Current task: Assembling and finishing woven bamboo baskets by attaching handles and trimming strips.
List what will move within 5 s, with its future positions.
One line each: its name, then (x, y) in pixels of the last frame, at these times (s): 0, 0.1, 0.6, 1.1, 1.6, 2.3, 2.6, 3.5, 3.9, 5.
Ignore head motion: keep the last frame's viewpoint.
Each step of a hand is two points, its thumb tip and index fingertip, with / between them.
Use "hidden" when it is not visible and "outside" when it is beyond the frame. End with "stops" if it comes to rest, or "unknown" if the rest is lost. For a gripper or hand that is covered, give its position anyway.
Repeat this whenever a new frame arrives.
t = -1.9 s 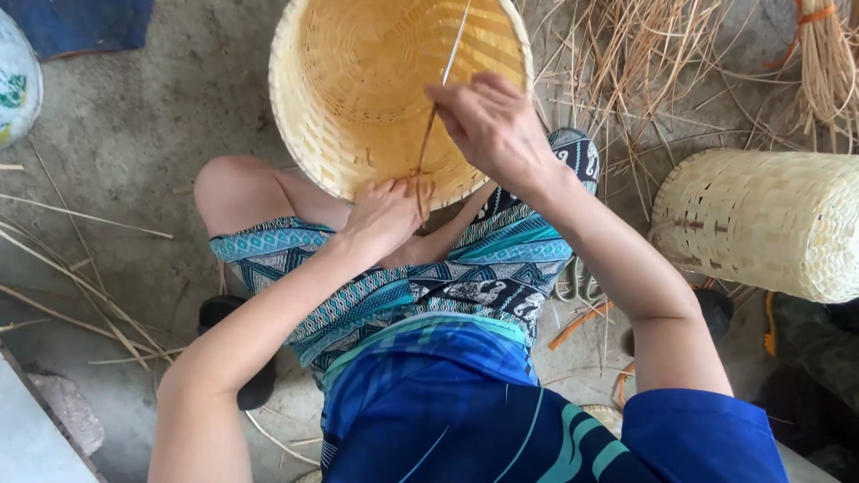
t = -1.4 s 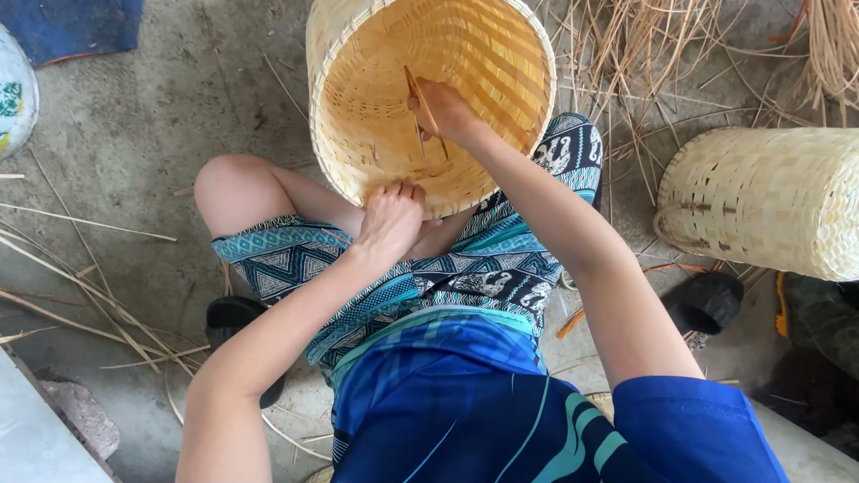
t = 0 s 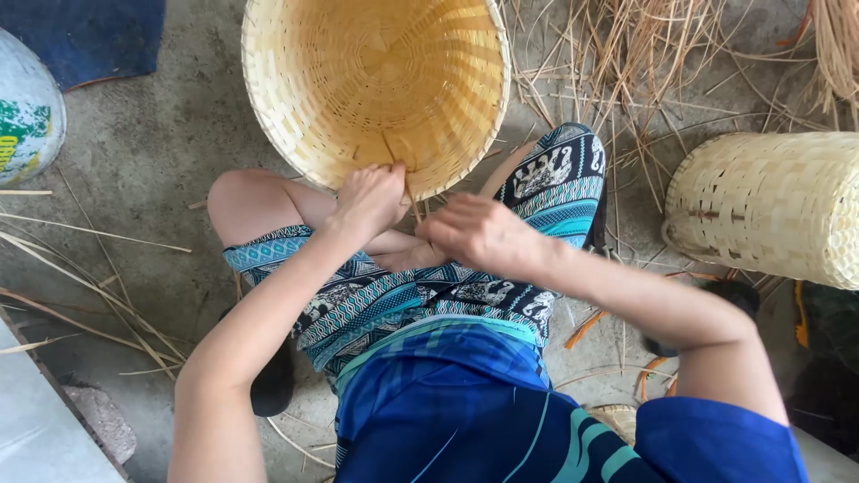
woven bamboo basket with loop handles: (376, 78) (377, 73) (434, 111) (437, 111) (433, 114) (335, 61) (351, 85) (407, 123) (435, 129) (362, 92)
thin rattan binding strip: (416, 212) (421, 220) (326, 147) (333, 158) (333, 143) (414, 129) (426, 154) (319, 170) (337, 137) (406, 155)
left hand: (404, 199)/(396, 162) (404, 193)/(397, 176) (417, 154)/(429, 150) (419, 147)/(438, 138) (420, 148)/(432, 132) (436, 158)/(423, 143) (428, 179)/(415, 151) (404, 188)/(420, 175) (422, 164)/(438, 154) (413, 190)/(409, 168)
right hand: (443, 245)/(430, 230) (445, 258)/(432, 242) (467, 174)/(471, 159) (456, 151)/(470, 150) (460, 153)/(469, 150) (465, 187)/(466, 178) (459, 180)/(462, 174) (436, 172)/(451, 165) (453, 169)/(471, 167) (426, 160)/(434, 150)

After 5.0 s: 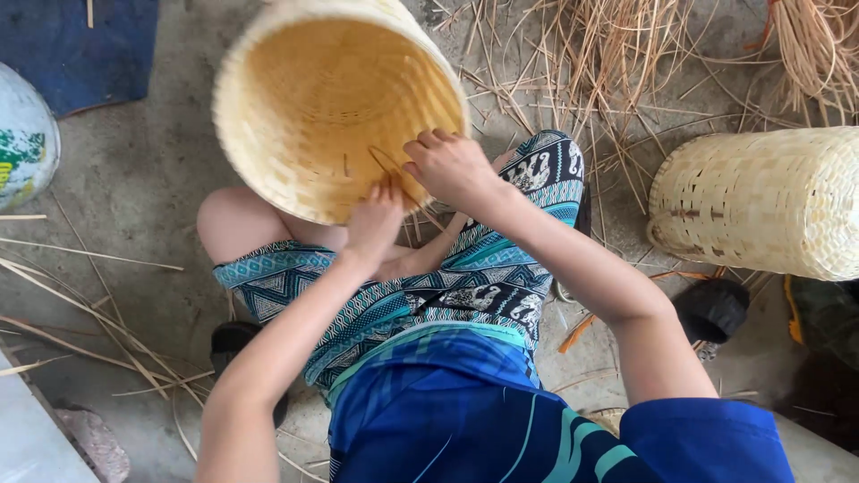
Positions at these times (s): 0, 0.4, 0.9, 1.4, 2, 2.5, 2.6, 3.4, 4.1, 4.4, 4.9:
woven bamboo basket with loop handles: (342, 105) (388, 104) (408, 106) (409, 101) (394, 115) (371, 108) (364, 103) (396, 70) (381, 31) (386, 55) (384, 58)
scissors with pale green handles: (589, 254) (589, 254) (589, 254) (589, 254) (589, 254) (589, 254) (589, 254) (585, 253) (594, 247) (576, 176) (496, 146)
thin rattan binding strip: (387, 164) (396, 157) (420, 219) (389, 163) (434, 211) (429, 256) (429, 256) (424, 232) (339, 139) (495, 83) (422, 139)
left hand: (396, 198)/(392, 177) (405, 203)/(396, 173) (406, 209)/(408, 178) (450, 217)/(420, 178) (433, 209)/(424, 180) (420, 198)/(416, 170) (419, 194)/(416, 165) (405, 135)/(401, 126) (413, 120)/(411, 101) (407, 129)/(401, 96) (402, 128)/(398, 96)
right hand: (407, 168)/(414, 157) (399, 160)/(411, 165) (412, 154)/(419, 166) (391, 157)/(401, 158) (437, 223)/(456, 229) (462, 340)/(482, 339) (458, 344)/(481, 342) (561, 264)/(582, 262) (586, 266)/(601, 260) (593, 206)/(620, 173) (544, 141)/(551, 121)

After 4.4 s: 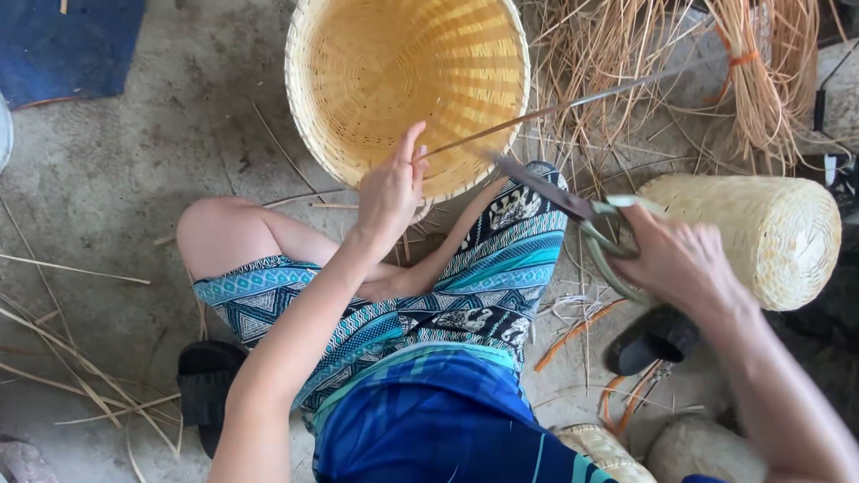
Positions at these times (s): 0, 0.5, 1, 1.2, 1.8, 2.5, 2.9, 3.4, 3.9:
woven bamboo basket with loop handles: (408, 83) (410, 88) (397, 43) (379, 40) (417, 110) (414, 109) (416, 109) (410, 116) (407, 116)
scissors with pale green handles: (584, 215) (514, 181) (636, 217) (576, 257) (633, 291) stops
thin rattan binding strip: (517, 122) (442, 172) (401, 219) (411, 172) outside outside outside outside outside
left hand: (423, 158)/(420, 125) (422, 159)/(421, 127) (423, 151)/(404, 143) (405, 75)/(372, 98) (347, 34)/(324, 85) (356, 16)/(332, 75) (352, 16)/(334, 75) (339, 32)/(329, 100) (328, 43)/(311, 98)
right hand: (601, 246)/(626, 216) (560, 182)/(567, 162) (620, 240)/(640, 239) (571, 273)/(584, 270) (427, 138)/(438, 120) (438, 128)/(440, 107) (420, 114)/(433, 104) (425, 118)/(437, 105) (409, 121)/(424, 107)

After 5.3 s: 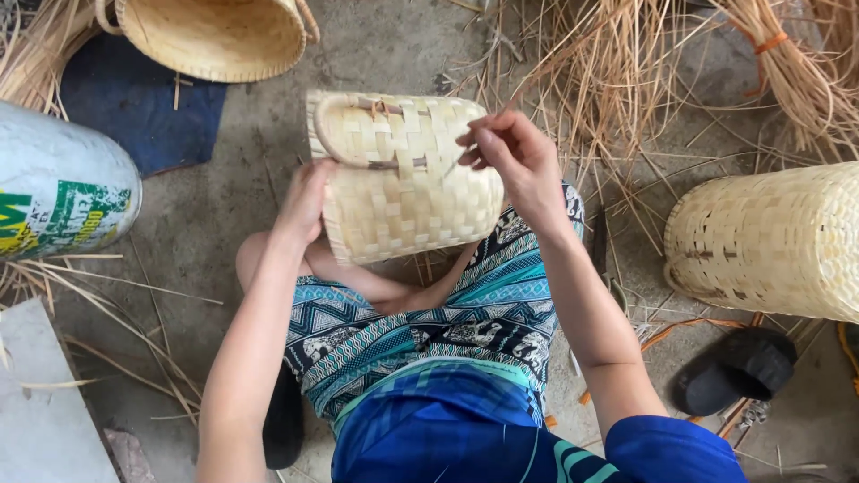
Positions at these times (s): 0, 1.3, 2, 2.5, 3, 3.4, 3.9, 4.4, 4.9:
woven bamboo basket with loop handles: (403, 174) (394, 172) (400, 183) (408, 173) (411, 159) (399, 154) (407, 155) (404, 129) (360, 124)
thin rattan binding strip: (517, 97) (364, 38) (395, 96) (423, 160) (407, 126) (401, 126) (399, 136) (398, 123) (382, 117)
left hand: (329, 156)/(351, 155) (398, 133)/(408, 118) (387, 146)/(405, 141) (351, 157)/(389, 157) (356, 153)/(371, 147) (351, 150)/(368, 147) (357, 149)/(374, 147) (383, 188)/(395, 160) (380, 179)/(390, 150)
right hand: (478, 138)/(468, 129) (418, 217)/(419, 197) (410, 280)/(409, 256) (430, 161)/(416, 158) (403, 150)/(408, 146) (399, 153)/(398, 142) (399, 158)/(396, 148) (402, 248)/(402, 220) (412, 232)/(409, 212)

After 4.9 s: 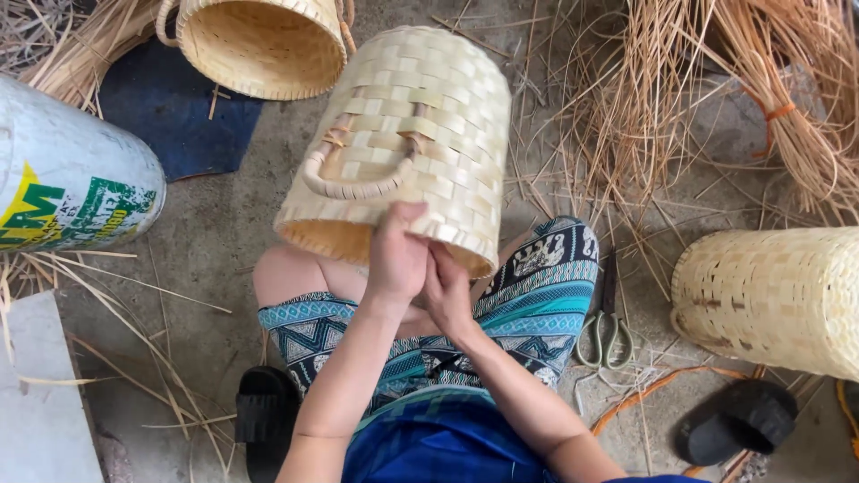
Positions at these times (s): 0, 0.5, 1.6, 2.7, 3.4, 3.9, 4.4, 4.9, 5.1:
woven bamboo basket with loop handles: (400, 150) (399, 211) (400, 214) (424, 266) (432, 265) (426, 253) (431, 251) (408, 298) (419, 298)
thin rattan binding strip: (413, 142) (421, 216) (418, 125) (433, 250) (492, 141) (489, 302) (401, 335) (422, 370) (422, 370)
left hand: (414, 206)/(425, 177) (384, 110)/(399, 112) (397, 114)/(413, 121) (381, 216)/(418, 226) (403, 238)/(425, 247) (401, 198)/(416, 210) (406, 202)/(419, 216) (420, 254)/(412, 257) (431, 267)/(420, 249)
right hand: (430, 256)/(429, 236) (447, 213)/(442, 204) (434, 147)/(426, 149) (448, 249)/(443, 229) (536, 60)/(524, 31) (484, 245)/(472, 236) (462, 298)/(435, 286) (480, 172)/(471, 168) (476, 193)/(472, 203)

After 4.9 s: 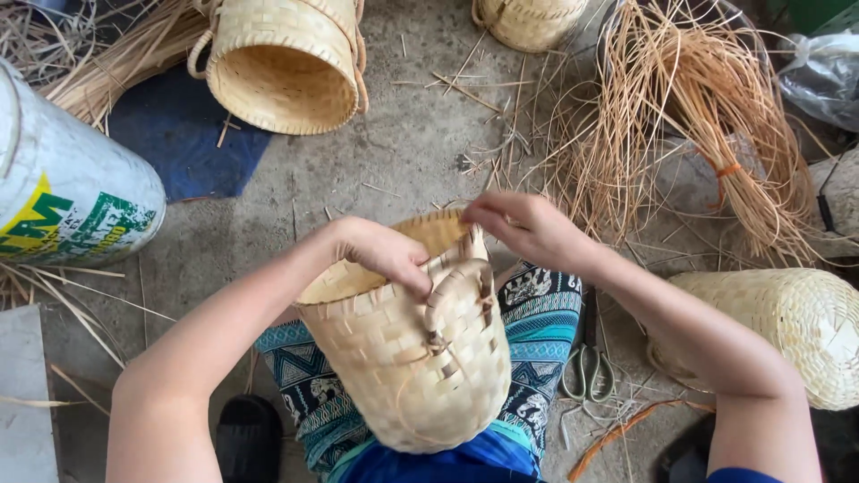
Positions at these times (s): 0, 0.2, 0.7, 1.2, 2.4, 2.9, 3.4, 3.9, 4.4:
woven bamboo basket with loop handles: (409, 333) (421, 331) (448, 317) (451, 305) (398, 206) (434, 230) (432, 233) (382, 203) (390, 208)
thin rattan binding strip: (423, 402) (423, 402) (477, 400) (457, 247) hidden (447, 279) (447, 287) (418, 242) (442, 250)
left hand: (423, 290)/(413, 295) (434, 301)/(422, 287) (421, 347)/(471, 273) (431, 368)/(472, 271) (416, 285)/(436, 236) (426, 325)/(438, 300) (424, 322)/(437, 300) (384, 249)/(385, 235) (364, 233)/(370, 219)
right hand: (478, 218)/(469, 215) (473, 236)/(468, 246) (461, 304)/(448, 286) (455, 240)/(459, 242) unknown

